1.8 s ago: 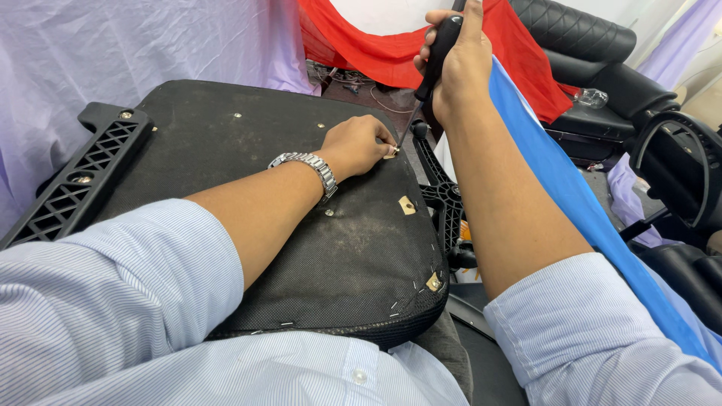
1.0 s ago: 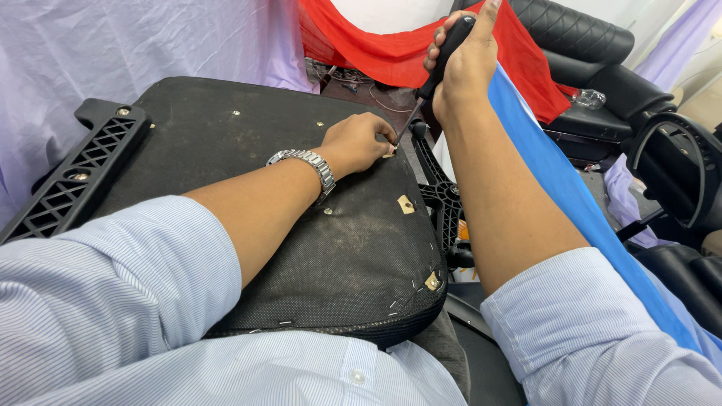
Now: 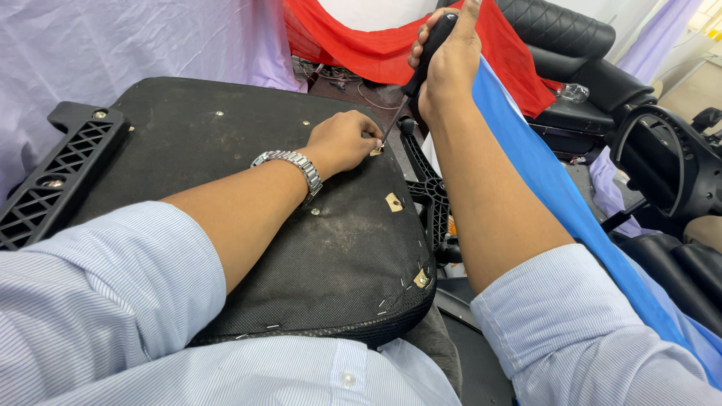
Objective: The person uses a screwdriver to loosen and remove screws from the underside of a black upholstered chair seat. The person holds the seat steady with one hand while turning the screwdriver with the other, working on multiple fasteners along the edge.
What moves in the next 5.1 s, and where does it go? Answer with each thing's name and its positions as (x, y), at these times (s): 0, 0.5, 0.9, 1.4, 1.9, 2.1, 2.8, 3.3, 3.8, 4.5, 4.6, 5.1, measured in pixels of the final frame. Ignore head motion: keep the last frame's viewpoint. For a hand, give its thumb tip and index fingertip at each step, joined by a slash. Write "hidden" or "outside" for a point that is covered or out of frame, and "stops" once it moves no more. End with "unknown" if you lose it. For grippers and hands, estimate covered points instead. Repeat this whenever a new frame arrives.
black-handled screwdriver: (420, 74) (421, 74) (414, 74) (410, 70) (417, 74) (417, 72) (412, 73) stops
right hand: outside/(435, 26) (458, 1)/(436, 22) outside/(427, 23) outside/(417, 20) outside/(428, 19) outside/(435, 23) (462, 2)/(422, 6) (447, 2)/(428, 19) (446, 11)/(421, 8) (417, 7)/(415, 11) (417, 8)/(415, 11) (443, 10)/(413, 14)

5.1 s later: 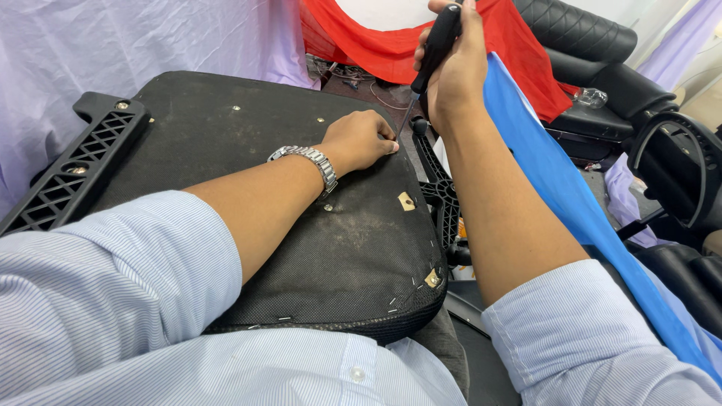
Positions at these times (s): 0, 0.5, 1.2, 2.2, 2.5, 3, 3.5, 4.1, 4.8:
right hand: (466, 8)/(435, 11) (456, 4)/(437, 10) outside/(445, 12) (456, 3)/(453, 20) (460, 5)/(434, 13) (455, 1)/(438, 13) (452, 1)/(440, 16) (471, 4)/(441, 21) outside/(447, 10)

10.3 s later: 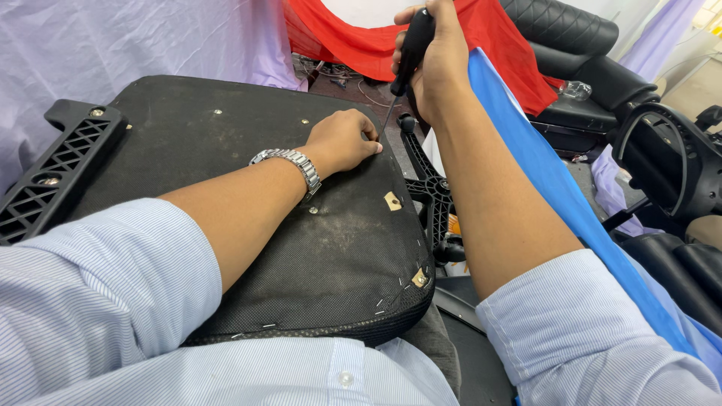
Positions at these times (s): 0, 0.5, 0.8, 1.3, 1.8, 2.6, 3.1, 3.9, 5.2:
right hand: outside/(407, 24) outside/(417, 17) (434, 4)/(414, 31) outside/(407, 17) (444, 7)/(430, 26) outside/(407, 18) stops

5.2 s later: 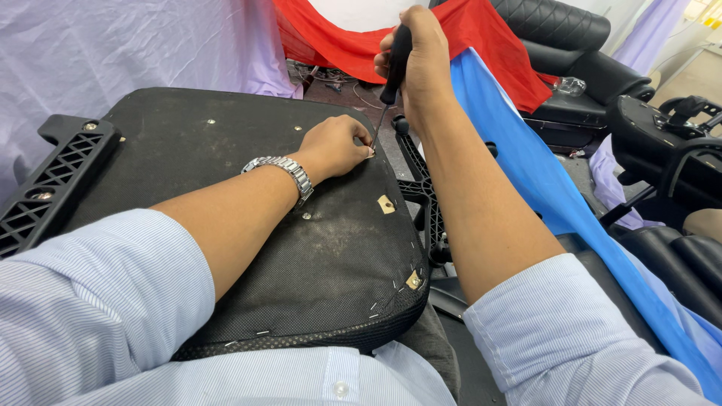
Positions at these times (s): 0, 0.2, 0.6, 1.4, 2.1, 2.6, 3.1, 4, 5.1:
right hand: (409, 12)/(397, 23) (404, 14)/(399, 24) (406, 6)/(384, 26) (408, 13)/(386, 33) (422, 13)/(394, 35) (398, 12)/(386, 38) (410, 13)/(397, 35) (397, 29)/(392, 45) (416, 28)/(406, 45)

